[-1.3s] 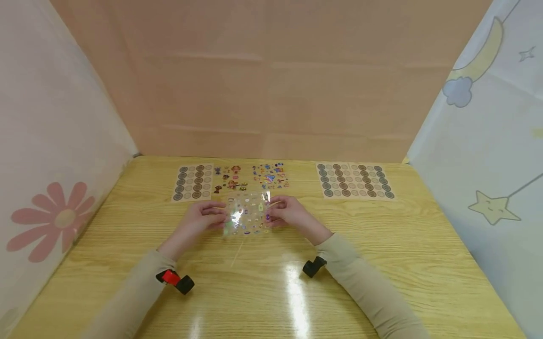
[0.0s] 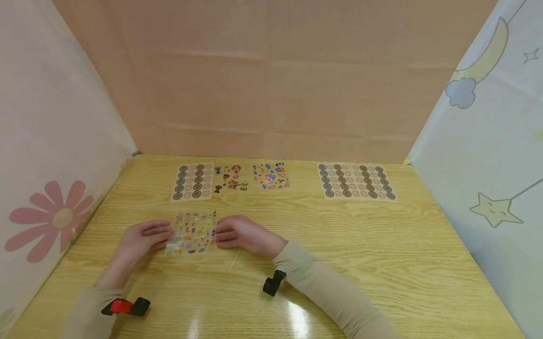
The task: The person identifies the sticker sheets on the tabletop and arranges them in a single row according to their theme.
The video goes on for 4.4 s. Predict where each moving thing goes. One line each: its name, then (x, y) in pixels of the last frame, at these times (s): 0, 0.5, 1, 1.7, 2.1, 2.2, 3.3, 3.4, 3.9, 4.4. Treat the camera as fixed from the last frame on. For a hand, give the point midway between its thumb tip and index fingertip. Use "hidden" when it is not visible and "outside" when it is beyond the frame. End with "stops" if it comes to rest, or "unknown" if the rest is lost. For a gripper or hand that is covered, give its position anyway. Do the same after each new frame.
clear sticker sheet with small food icons: (192, 233) (177, 241) (173, 244) stops
left hand: (170, 230) (154, 238) (148, 242) (148, 242) (149, 239) (151, 237) (225, 203) (230, 198) (241, 178) (245, 167)
right hand: (219, 228) (202, 241) (200, 243) (200, 244) (204, 240) (206, 238) (250, 199) (257, 193) (285, 175) (298, 171)

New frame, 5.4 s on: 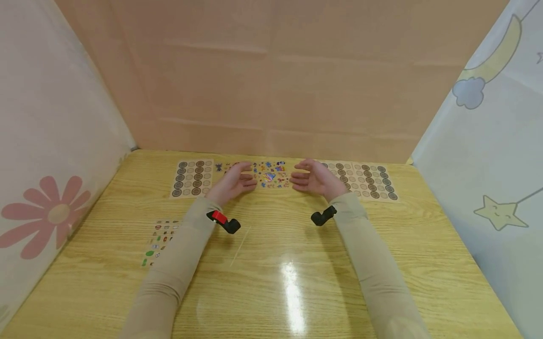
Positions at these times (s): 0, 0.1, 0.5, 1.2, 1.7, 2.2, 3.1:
left hand: (254, 165) (255, 165) (255, 165) (258, 166) (258, 167) (258, 168) (258, 185)
right hand: (302, 165) (302, 165) (305, 162) (303, 163) (302, 163) (303, 169) (295, 177)

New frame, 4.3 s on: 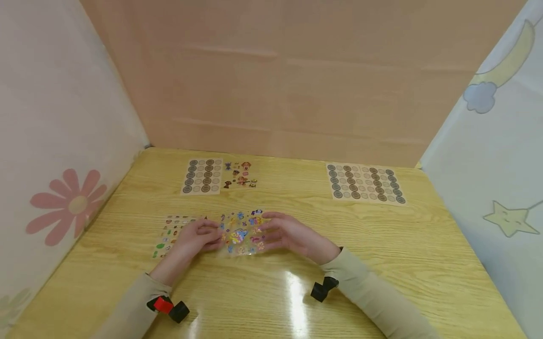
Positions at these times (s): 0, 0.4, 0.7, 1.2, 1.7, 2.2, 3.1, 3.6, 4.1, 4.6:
clear sticker sheet with blue cartoon characters: (243, 233) (231, 236) (230, 236) (227, 234) stops
left hand: (221, 231) (210, 234) (208, 233) (204, 228) (204, 228) (203, 227) (203, 227) (203, 226) (203, 224) (224, 215)
right hand: (266, 223) (257, 225) (257, 225) (254, 227) (253, 229) (252, 228) (254, 226) (253, 227) (258, 221) (262, 211)

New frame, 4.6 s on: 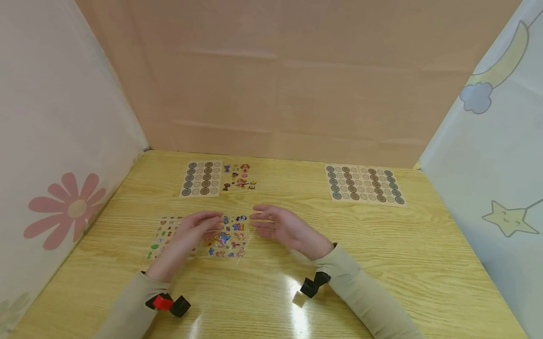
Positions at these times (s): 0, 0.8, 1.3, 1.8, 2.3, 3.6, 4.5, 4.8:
clear sticker sheet with cartoon puppies: (240, 177) (240, 177) (240, 177) (240, 177) (240, 177) (244, 174) (247, 177) (251, 183)
left hand: (223, 217) (221, 189) (218, 176) (219, 172) (221, 171) (227, 175) (230, 177) (235, 181)
right hand: (261, 212) (271, 190) (276, 178) (277, 174) (273, 170) (263, 178) (268, 185) (273, 189)

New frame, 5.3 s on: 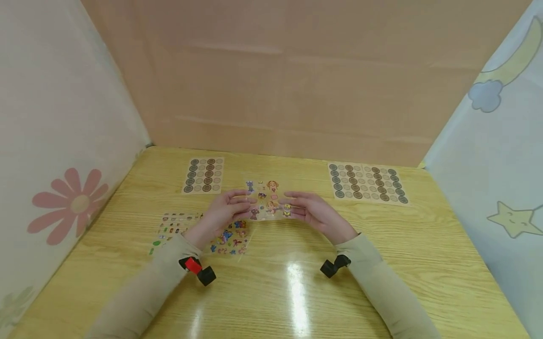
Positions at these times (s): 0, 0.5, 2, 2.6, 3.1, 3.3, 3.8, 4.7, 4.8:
clear sticker sheet with cartoon puppies: (266, 201) (275, 219) (274, 232) stops
left hand: (252, 198) (260, 218) (253, 232) stops
right hand: (293, 197) (300, 211) (303, 223) stops

